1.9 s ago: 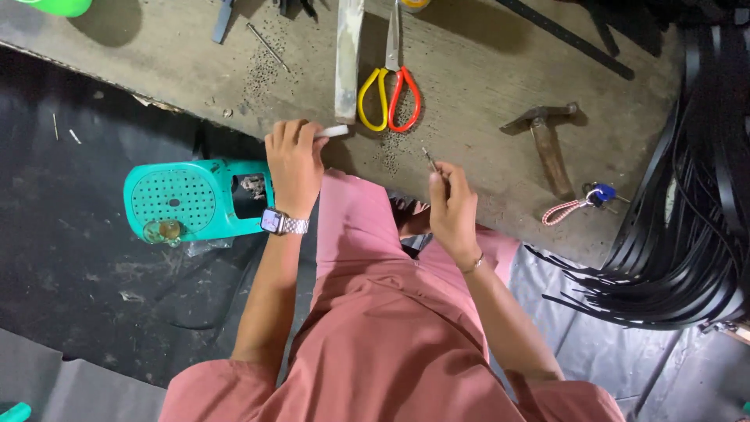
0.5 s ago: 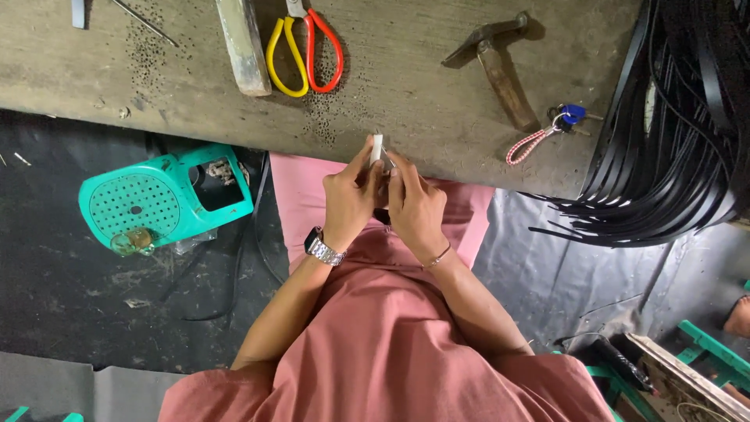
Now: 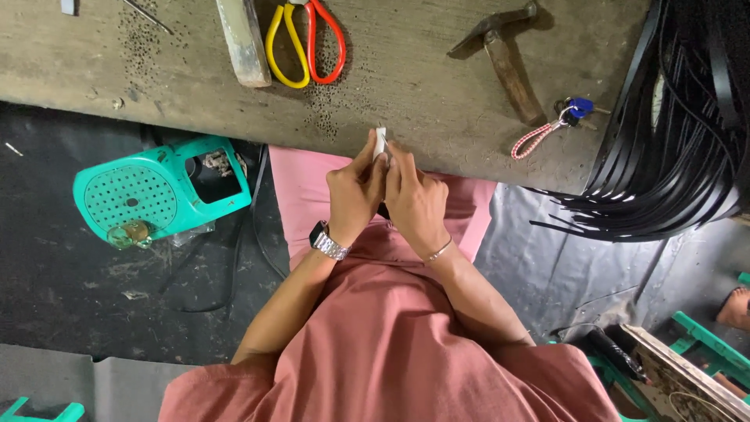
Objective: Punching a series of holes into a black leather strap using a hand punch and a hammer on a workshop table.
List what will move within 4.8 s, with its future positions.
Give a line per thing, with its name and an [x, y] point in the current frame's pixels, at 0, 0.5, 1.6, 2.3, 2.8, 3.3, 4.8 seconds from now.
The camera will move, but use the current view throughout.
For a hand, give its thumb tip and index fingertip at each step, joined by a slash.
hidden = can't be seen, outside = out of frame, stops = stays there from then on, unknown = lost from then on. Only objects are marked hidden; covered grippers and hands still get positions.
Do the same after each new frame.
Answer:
white wax stick: [380, 143] [381, 145] [381, 144] [380, 144] [380, 144] [373, 151] [206, 83]
thin metal hand punch: [388, 152] hidden [387, 151] hidden hidden [396, 131] [434, 169]
left hand: [378, 162]/[372, 134] [379, 161]/[374, 136] [379, 161]/[374, 138] [379, 161]/[375, 141] [382, 161]/[376, 143] [372, 165]/[365, 141] [428, 170]/[436, 149]
right hand: [395, 163]/[384, 146] [391, 160]/[382, 143] [392, 162]/[386, 153] [386, 159]/[383, 158] [385, 152]/[384, 149] [416, 131]/[398, 134] [454, 174]/[431, 187]

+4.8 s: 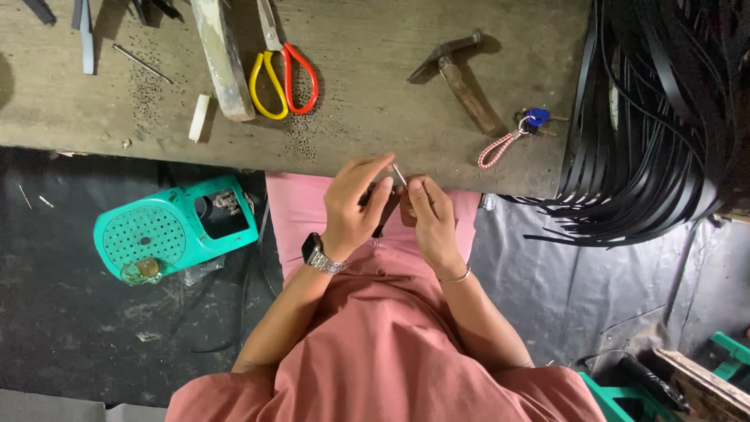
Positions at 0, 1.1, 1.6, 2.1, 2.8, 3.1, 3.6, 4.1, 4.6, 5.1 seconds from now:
thin metal hand punch: [402, 178] [606, 214] [618, 219] [628, 206] [633, 191] [538, 173] [429, 3] [420, 106] [370, 159] [357, 150]
black leather strap: hidden hidden hidden [642, 173] [635, 164] [569, 119] [378, 58] [374, 86] [372, 96] [374, 96]
left hand: [389, 175]/[394, 156] [456, 174]/[455, 185] [459, 174]/[455, 184] [456, 182]/[458, 185] [514, 195]/[513, 197] [497, 189]/[477, 195] [370, 186]/[367, 204] [376, 184]/[390, 207] [347, 192]/[345, 181] [354, 152]/[363, 151]
right hand: [420, 181]/[402, 195] [600, 208]/[606, 203] [615, 206]/[631, 209] [610, 193]/[595, 206] [610, 174]/[601, 177] [510, 163]/[508, 173] [409, 4]/[405, 36] [417, 128]/[414, 99] [377, 165]/[356, 153] [378, 165]/[372, 126]

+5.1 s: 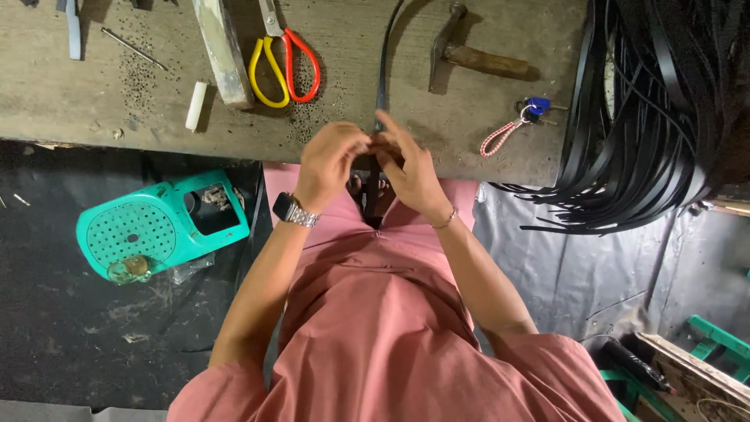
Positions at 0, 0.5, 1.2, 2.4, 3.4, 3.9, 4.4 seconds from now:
thin metal hand punch: [364, 137] [350, 127] hidden hidden [378, 114] [380, 117] [389, 126]
left hand: [361, 139]/[369, 139] [344, 124]/[352, 125] [378, 172]/[383, 168] [358, 101]/[366, 106] [375, 107]/[382, 105] [378, 109]/[384, 105] [385, 126]/[394, 133]
right hand: [384, 153]/[379, 114] [374, 160]/[378, 118] [383, 162]/[399, 99] [373, 171]/[389, 106] [377, 164]/[387, 106] [379, 163]/[383, 101] [379, 167]/[389, 106]

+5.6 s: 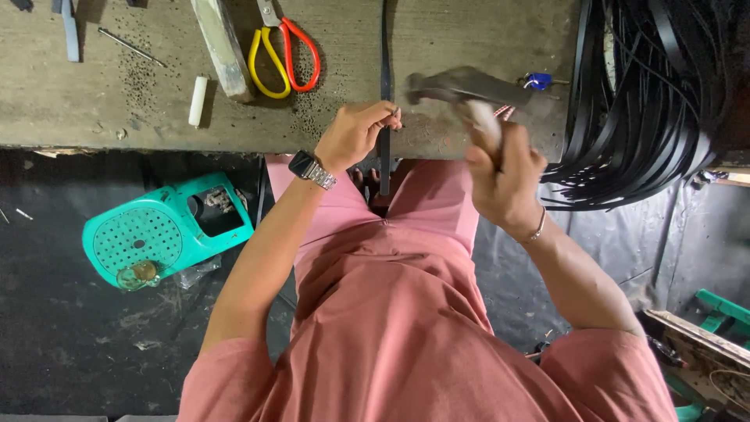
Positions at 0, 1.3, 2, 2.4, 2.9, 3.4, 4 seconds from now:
thin metal hand punch: [395, 115] [370, 94] [377, 96] [377, 98] [379, 102] [377, 93] [378, 94]
wooden-handled hammer: [480, 120] [478, 53] stops
left hand: [389, 114]/[395, 127] [366, 84]/[376, 96] [375, 88]/[382, 97] [376, 90]/[382, 98] [384, 98]/[389, 108] [373, 86]/[380, 94] [377, 89]/[384, 97]
right hand: [474, 153]/[492, 148] [380, 145]/[390, 108] [380, 145]/[392, 108] [382, 146]/[392, 108] [383, 147]/[391, 107] [383, 146]/[398, 113] [382, 146]/[392, 108]

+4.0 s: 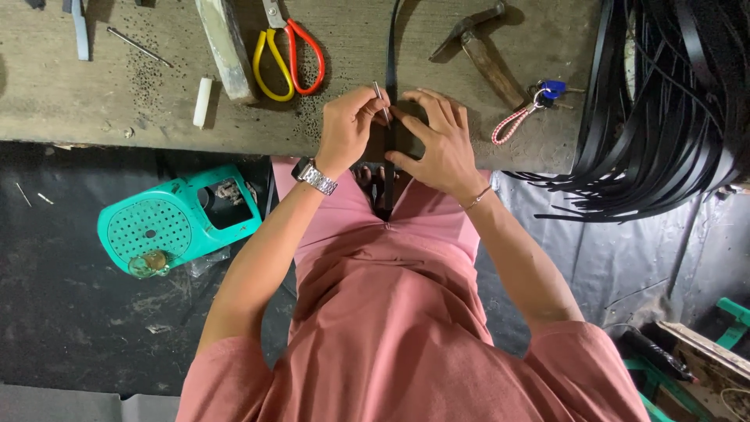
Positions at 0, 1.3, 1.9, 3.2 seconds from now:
thin metal hand punch: [382, 102] hidden hidden [357, 96]
wooden-handled hammer: [487, 63] [439, 142] [476, 110] [481, 79]
left hand: [382, 96]/[388, 105] [387, 122]/[391, 135] [391, 123]/[396, 133] [360, 91]/[361, 95]
right hand: [385, 154]/[397, 116] [430, 159]/[447, 149] [466, 120]/[484, 114] [387, 154]/[395, 109]

